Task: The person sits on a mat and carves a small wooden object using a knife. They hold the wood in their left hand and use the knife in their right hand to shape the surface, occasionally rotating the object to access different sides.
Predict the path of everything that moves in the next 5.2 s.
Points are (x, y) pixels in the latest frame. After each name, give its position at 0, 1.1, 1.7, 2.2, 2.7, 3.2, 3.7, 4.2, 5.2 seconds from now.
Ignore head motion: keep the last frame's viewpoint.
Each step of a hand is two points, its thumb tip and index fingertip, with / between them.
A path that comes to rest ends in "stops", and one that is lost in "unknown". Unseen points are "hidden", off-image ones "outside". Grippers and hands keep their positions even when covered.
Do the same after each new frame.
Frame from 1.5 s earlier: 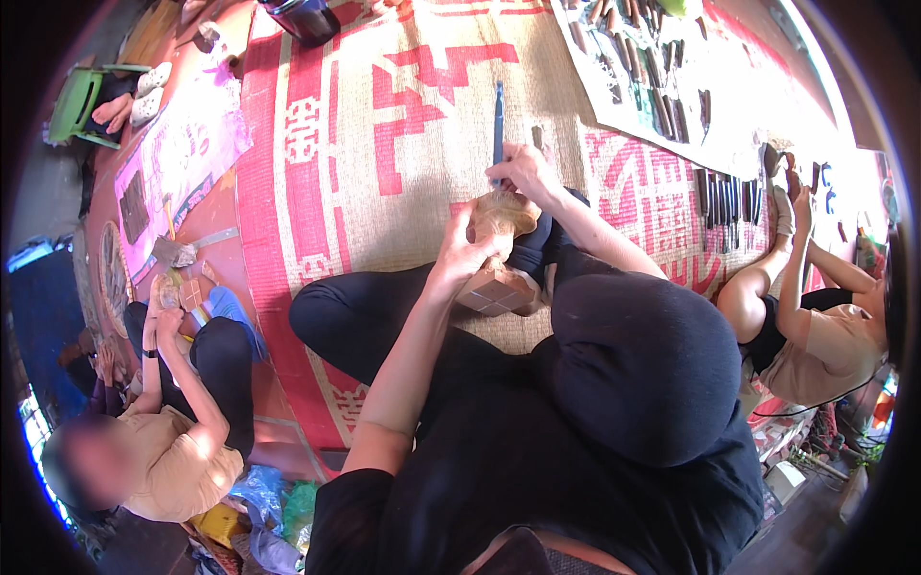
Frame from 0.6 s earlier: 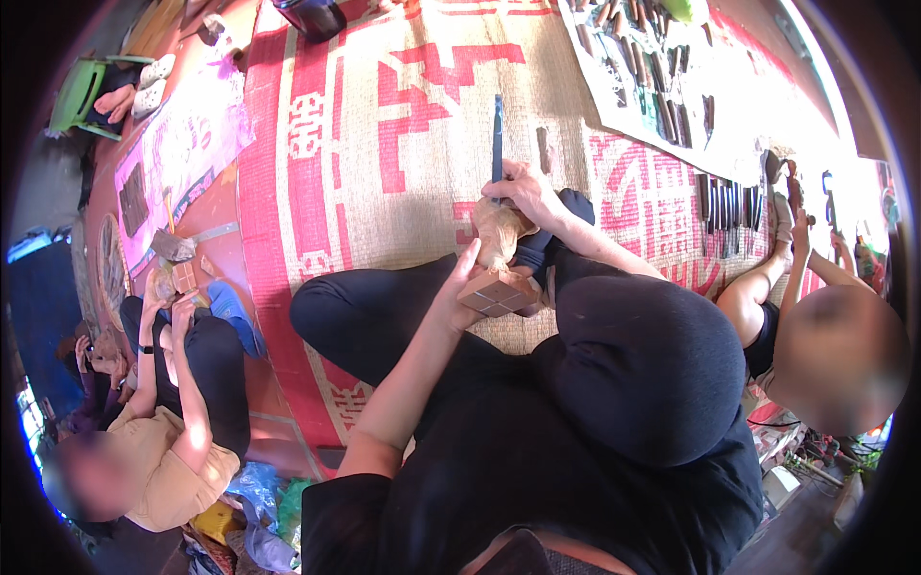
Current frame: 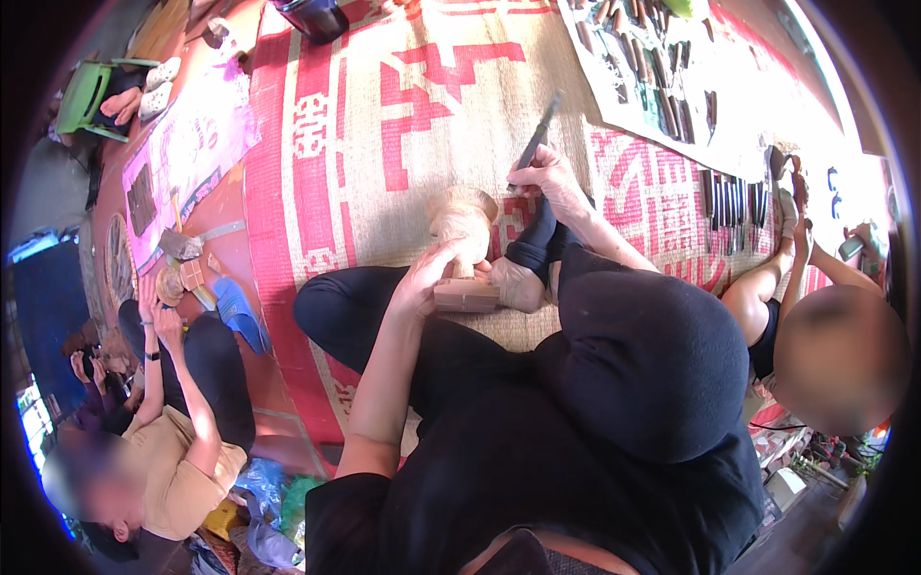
carved wooden figure with square base: (463, 247) (483, 250) (481, 251) (486, 250) (483, 253) (487, 249) (503, 249) (503, 242) (385, 313)
long dark carving knife: (534, 142) (532, 164) (534, 149) (529, 143) (496, 153) (491, 151) (505, 146) (520, 123) (626, 190)
left hand: (458, 242)/(478, 247) (480, 243)/(498, 252) (478, 243)/(499, 256) (481, 242)/(502, 252) (479, 242)/(500, 256) (479, 240)/(497, 253) (500, 228)/(512, 245) (516, 236)/(517, 239) (374, 326)/(415, 277)
right hand: (513, 175)/(519, 172) (507, 195)/(511, 194) (509, 180)/(513, 180) (506, 177)/(506, 173) (488, 188)/(489, 184) (481, 192)/(484, 188) (493, 175)/(496, 173) (506, 154)/(508, 153) (590, 236)/(587, 226)

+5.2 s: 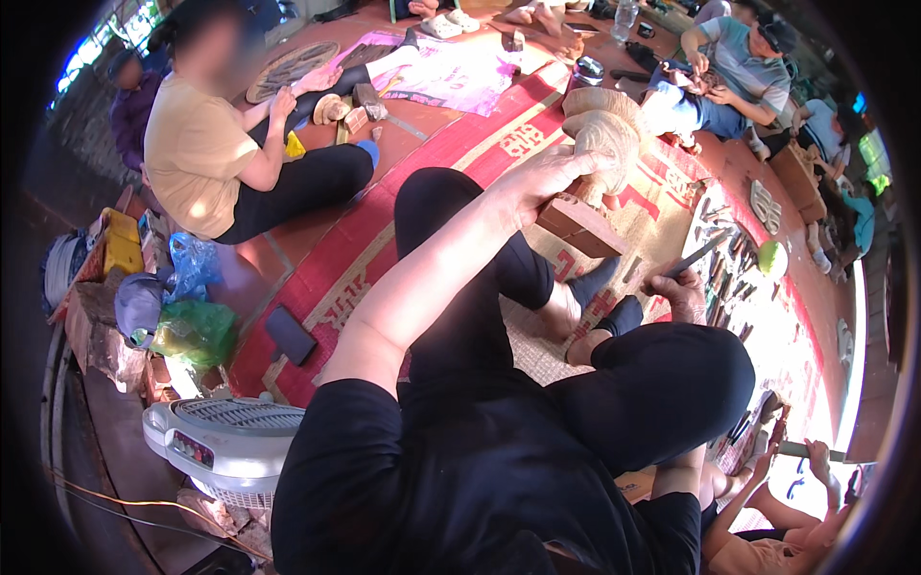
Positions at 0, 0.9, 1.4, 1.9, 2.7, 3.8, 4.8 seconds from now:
carved wooden figure with square base: (596, 167) (499, 163) (418, 237) (420, 254) (418, 238) (404, 236) (398, 241)
long dark carving knife: (689, 260) (738, 190) (472, 148) (471, 197) (468, 197) (453, 200) (462, 196)
left hand: (606, 153)/(613, 173) (512, 154)/(522, 170) (429, 232)/(434, 243) (431, 246)/(432, 258) (441, 246)/(415, 227) (400, 228)/(396, 219) (399, 231)/(395, 223)
right hand: (656, 279)/(656, 274) (694, 178)/(694, 178) (446, 172)/(450, 170) (443, 217)/(442, 209) (445, 219)/(445, 214) (430, 216)/(433, 215) (436, 212)/(436, 210)

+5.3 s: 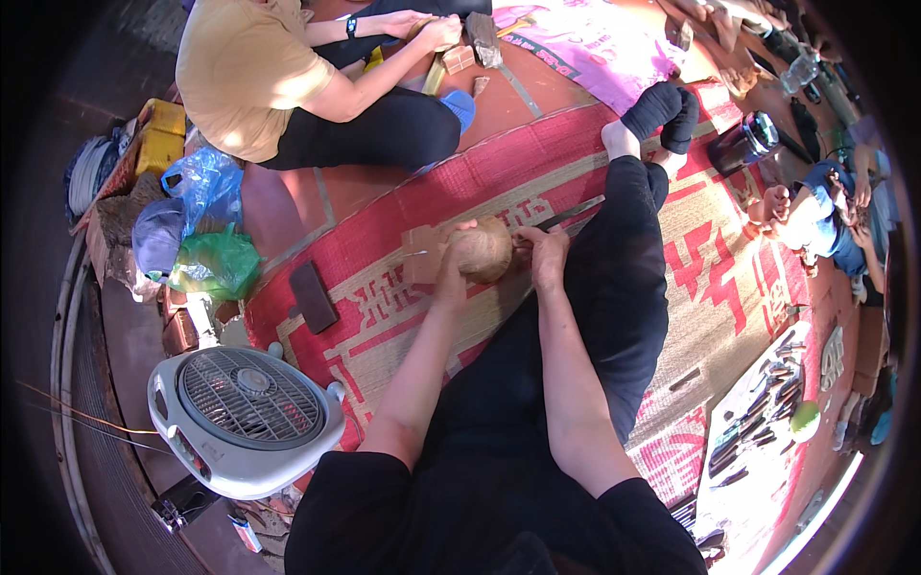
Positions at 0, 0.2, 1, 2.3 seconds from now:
carved wooden figure with square base: (463, 252) (460, 252) (464, 264) (679, 363)
long dark carving knife: (560, 217) (555, 218) (542, 220) (703, 401)
left hand: (469, 243)/(468, 226) (464, 245)/(463, 227) (466, 256)/(464, 236) (686, 360)/(684, 360)
right hand: (522, 228)/(523, 222) (518, 223)/(519, 220) (505, 234)/(505, 232) (691, 378)/(693, 378)

